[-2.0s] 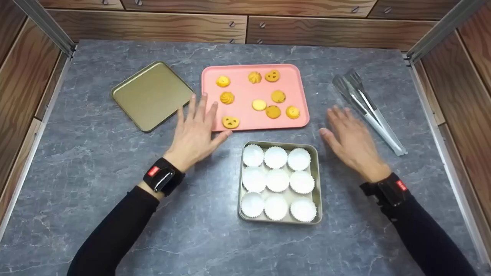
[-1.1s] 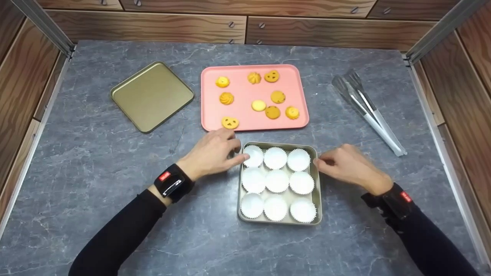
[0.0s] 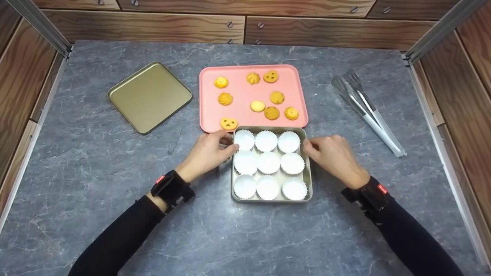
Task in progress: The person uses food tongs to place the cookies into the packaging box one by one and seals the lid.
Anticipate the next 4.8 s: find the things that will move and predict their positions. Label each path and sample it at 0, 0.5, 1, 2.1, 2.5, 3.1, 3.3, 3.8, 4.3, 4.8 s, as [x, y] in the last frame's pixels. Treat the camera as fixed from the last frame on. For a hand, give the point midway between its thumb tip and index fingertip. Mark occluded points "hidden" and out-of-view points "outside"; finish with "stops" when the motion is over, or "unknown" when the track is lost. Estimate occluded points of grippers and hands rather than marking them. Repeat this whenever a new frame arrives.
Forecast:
square metal tin with white paper cups: [272, 164] [270, 159] [265, 150] stops
pink tray: [253, 98] [252, 95] [252, 87] stops
left hand: [244, 147] [241, 144] [237, 133] [239, 140] stops
right hand: [317, 152] [314, 147] [309, 139] [308, 137] [337, 129] [372, 113] [372, 113] [369, 115] stops

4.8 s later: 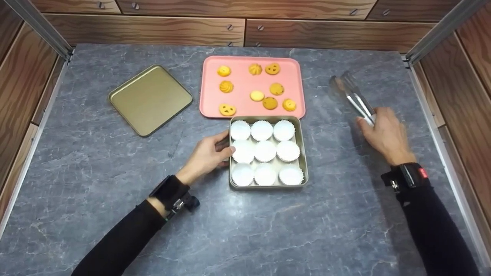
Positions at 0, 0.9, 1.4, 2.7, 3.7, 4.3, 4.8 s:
metal food tongs: [367, 114] [330, 123] [328, 122] [332, 117] [291, 132] [283, 135] [282, 136]
small yellow swirl cookie: [289, 105] [289, 105] [289, 104] [294, 95] [250, 118] [241, 127] [241, 128]
right hand: [369, 119] [336, 129] [334, 130] [338, 125] [304, 139] [293, 142] [291, 142]

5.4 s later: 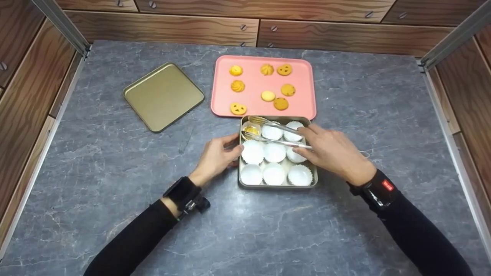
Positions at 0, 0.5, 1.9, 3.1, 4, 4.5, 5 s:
metal food tongs: [292, 137] [315, 121] [319, 111] [319, 114] [332, 112] [324, 125] [320, 136]
round golden-brown cookie: [281, 103] [281, 103] [281, 103] [284, 101] [293, 92] [282, 106] [278, 119]
right hand: [301, 144] [324, 131] [325, 120] [326, 124] [340, 122] [333, 134] [329, 145]

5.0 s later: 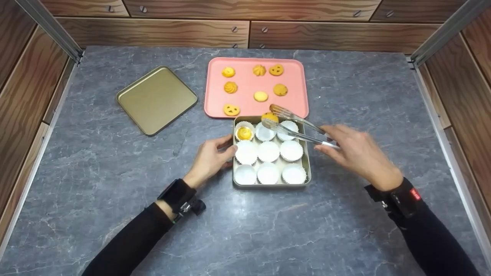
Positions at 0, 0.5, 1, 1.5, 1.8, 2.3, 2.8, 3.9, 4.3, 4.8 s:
metal food tongs: [312, 134] [309, 141] [307, 141] [305, 141] [304, 142] [307, 133] [314, 112] [299, 104] stops
round golden-brown cookie: [270, 119] [267, 127] [266, 127] [265, 129] [264, 134] stops
right hand: [322, 143] [318, 148] [316, 147] [315, 148] [314, 147] [319, 140] [325, 122] [307, 116] stops

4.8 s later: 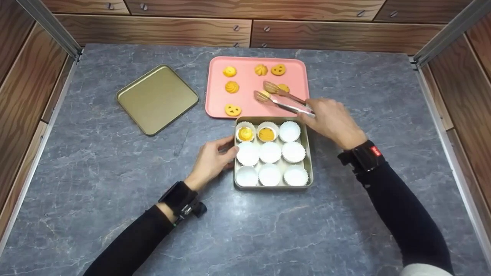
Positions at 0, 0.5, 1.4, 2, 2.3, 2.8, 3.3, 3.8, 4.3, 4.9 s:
metal food tongs: [299, 106] [302, 106] [310, 109] [313, 114] [317, 119] [324, 128] [333, 139] [337, 143] [334, 143] [331, 145]
pale yellow round cookie: [264, 96] [265, 95] [273, 93] [274, 97] [277, 102] [281, 109] [289, 121] [292, 129] [290, 130] [288, 135]
right hand: [308, 119] [311, 118] [318, 118] [325, 124] [329, 129] [337, 137] [346, 147] [348, 151] [344, 151] [340, 151]

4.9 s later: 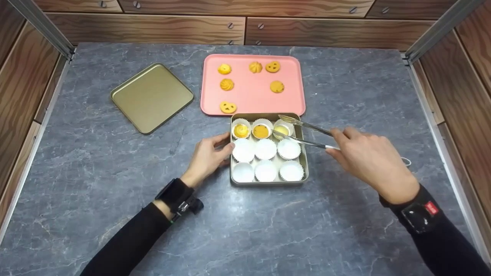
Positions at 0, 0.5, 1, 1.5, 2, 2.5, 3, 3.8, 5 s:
metal food tongs: [325, 140] [325, 128] [326, 111] [326, 109] [325, 102] [319, 96] [311, 100] [311, 102] [314, 103]
right hand: [334, 145] [338, 136] [338, 120] [337, 117] [337, 113] [329, 109] [322, 113] [319, 111] [325, 113]

